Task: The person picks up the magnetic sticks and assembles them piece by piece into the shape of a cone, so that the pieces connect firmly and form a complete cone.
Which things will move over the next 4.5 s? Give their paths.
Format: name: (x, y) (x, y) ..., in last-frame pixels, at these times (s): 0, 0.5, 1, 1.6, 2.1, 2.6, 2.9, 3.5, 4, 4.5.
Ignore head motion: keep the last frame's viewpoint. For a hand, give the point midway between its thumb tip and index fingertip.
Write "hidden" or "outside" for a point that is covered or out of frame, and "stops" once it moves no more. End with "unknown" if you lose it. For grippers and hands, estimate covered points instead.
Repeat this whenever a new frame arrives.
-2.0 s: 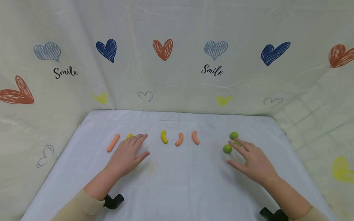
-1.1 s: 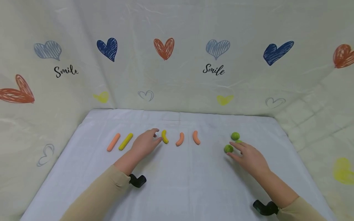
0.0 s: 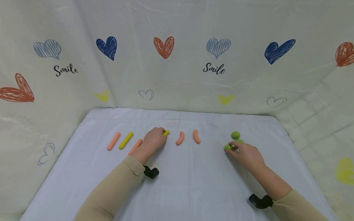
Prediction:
curved yellow magnetic stick: (165, 134) (166, 134) (167, 136) (166, 139) (168, 142) (171, 144) (173, 145) (178, 148) stops
green magnetic ball: (228, 148) (228, 148) (228, 149) (229, 149) (221, 148) (211, 147) (205, 148) (194, 149) (190, 150) (189, 150)
left hand: (170, 134) (170, 135) (170, 137) (171, 140) (174, 144) (176, 146) (179, 147) (184, 150) stops
right hand: (233, 149) (233, 149) (233, 150) (234, 150) (226, 150) (216, 150) (210, 151) (198, 151) (194, 152) (194, 152)

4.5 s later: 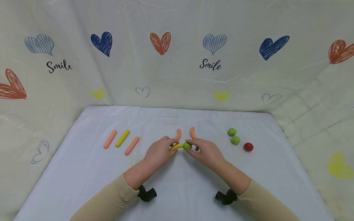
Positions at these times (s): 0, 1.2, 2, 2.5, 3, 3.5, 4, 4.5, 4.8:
curved yellow magnetic stick: (176, 146) (172, 154) stops
left hand: (182, 148) (179, 154) stops
right hand: (191, 148) (186, 152) (191, 146) (201, 138) (201, 134) (198, 131) (197, 134) (199, 138) (199, 138)

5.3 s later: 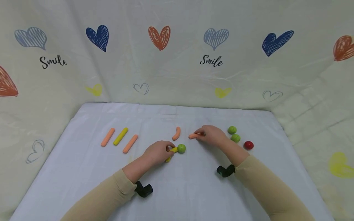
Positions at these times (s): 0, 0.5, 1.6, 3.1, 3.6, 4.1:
curved yellow magnetic stick: (171, 153) (171, 153) (171, 153) (172, 159) stops
curved peach magnetic stick: (195, 136) (197, 140) (192, 149) (190, 145) stops
right hand: (201, 137) (202, 142) (196, 152) (193, 146) (202, 141) (226, 133)

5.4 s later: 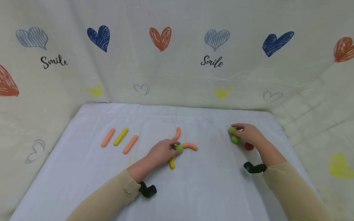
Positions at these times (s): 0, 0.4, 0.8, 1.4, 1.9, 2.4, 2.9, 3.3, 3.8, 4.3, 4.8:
curved yellow magnetic stick: (171, 161) (171, 161) (171, 161) (171, 161) (171, 161) (171, 161) (171, 161) (174, 163) (177, 168) stops
green magnetic ball: (179, 149) (179, 148) (179, 149) (179, 148) (179, 147) (179, 147) (179, 148) (178, 149) (177, 153) stops
curved peach magnetic stick: (191, 145) (191, 145) (191, 145) (191, 145) (191, 145) (191, 145) (190, 143) (189, 143) (184, 143) stops
green magnetic ball: (232, 131) (232, 130) (230, 125) (211, 137) (203, 149) (200, 149) (200, 149) (199, 148) (195, 144) (192, 143) (192, 143)
left hand: (185, 149) (185, 149) (186, 149) (186, 148) (185, 148) (185, 148) (185, 148) (185, 150) (182, 154) (181, 155) (183, 145)
right hand: (236, 130) (236, 129) (234, 125) (215, 138) (208, 151) (205, 151) (204, 150) (203, 149) (198, 145) (195, 143) (195, 139)

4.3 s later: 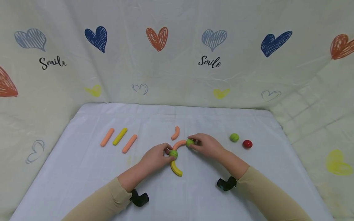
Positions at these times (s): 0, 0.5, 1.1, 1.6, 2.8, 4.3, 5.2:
curved peach magnetic stick: (176, 133) (176, 133) (176, 133) (176, 133) (182, 130) (207, 146) (207, 142)
left hand: (178, 155) (181, 145) (184, 142) (183, 145) (182, 146) (183, 146) (185, 143)
right hand: (193, 143) (193, 140) (187, 131) (180, 134) (185, 133) (210, 145) (211, 142)

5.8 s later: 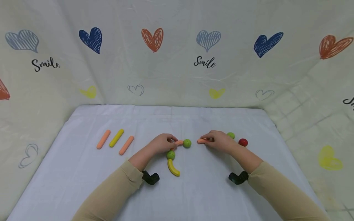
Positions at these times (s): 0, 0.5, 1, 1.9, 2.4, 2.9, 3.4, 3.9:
curved yellow magnetic stick: (171, 169) (171, 169) (171, 169) (171, 169) (172, 170) (177, 171) (180, 171) (182, 170)
curved peach magnetic stick: (177, 144) (177, 144) (177, 143) (177, 144) (176, 145) (170, 147) stops
green magnetic ball: (187, 143) (187, 143) (187, 143) (187, 143) (186, 144) (179, 141) (177, 141) (176, 141)
curved peach magnetic stick: (204, 141) (203, 141) (199, 142) (197, 143) (197, 143) (190, 140) (188, 140) (187, 139)
right hand: (208, 142) (208, 142) (203, 143) (204, 144) (204, 146) (197, 144) (194, 142) (193, 141)

